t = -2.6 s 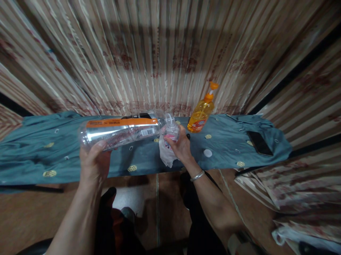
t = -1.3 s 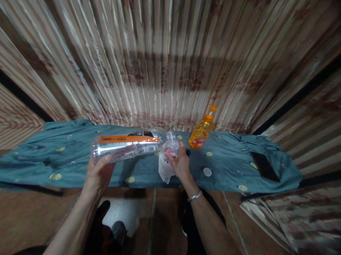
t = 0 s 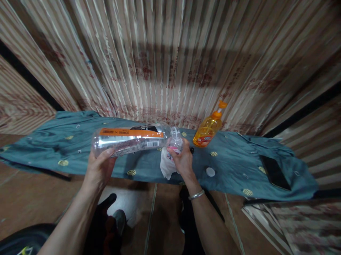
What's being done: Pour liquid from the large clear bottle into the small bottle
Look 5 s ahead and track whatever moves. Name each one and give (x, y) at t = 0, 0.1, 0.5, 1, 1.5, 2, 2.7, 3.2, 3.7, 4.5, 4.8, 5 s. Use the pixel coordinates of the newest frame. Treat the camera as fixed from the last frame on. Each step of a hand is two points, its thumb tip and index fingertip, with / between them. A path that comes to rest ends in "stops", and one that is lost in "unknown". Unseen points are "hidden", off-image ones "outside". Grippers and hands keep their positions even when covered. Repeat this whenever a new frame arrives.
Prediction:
left hand: (116, 147)/(108, 130) (117, 147)/(110, 130) (119, 145)/(112, 127) (121, 145)/(112, 126) (121, 145)/(113, 127) (121, 146)/(110, 126) (122, 145)/(111, 125) (121, 144)/(113, 126) (122, 144)/(114, 126) (122, 144)/(112, 124) (122, 144)/(114, 126) (121, 144)/(115, 129)

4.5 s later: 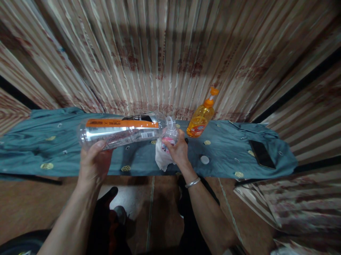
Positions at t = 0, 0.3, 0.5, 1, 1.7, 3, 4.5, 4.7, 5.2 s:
left hand: (109, 139)/(95, 118) (109, 139)/(99, 120) (108, 140)/(100, 123) (109, 140)/(103, 126) (111, 144)/(104, 135) (112, 143)/(103, 134) (113, 142)/(103, 127) (113, 143)/(104, 128) (114, 143)/(104, 129)

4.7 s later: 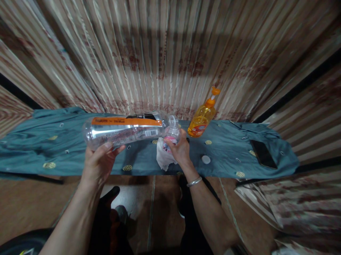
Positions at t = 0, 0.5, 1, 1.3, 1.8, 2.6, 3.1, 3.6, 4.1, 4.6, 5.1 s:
left hand: (116, 142)/(106, 127) (116, 142)/(106, 129) (117, 143)/(107, 133) (117, 143)/(108, 134) (117, 144)/(109, 135) (117, 144)/(107, 131) (115, 146)/(104, 133) (116, 146)/(103, 133) stops

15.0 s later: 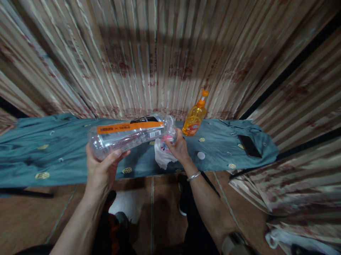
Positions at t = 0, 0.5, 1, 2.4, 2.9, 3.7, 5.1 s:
large clear bottle with orange label: (129, 135) (129, 136) (129, 135) (129, 137) (128, 137) (127, 137) (123, 140)
left hand: (125, 149)/(102, 138) (125, 148)/(103, 138) (125, 149)/(103, 138) (122, 148)/(114, 137) (120, 147)/(112, 137) (120, 147)/(109, 136) (121, 152)/(94, 135)

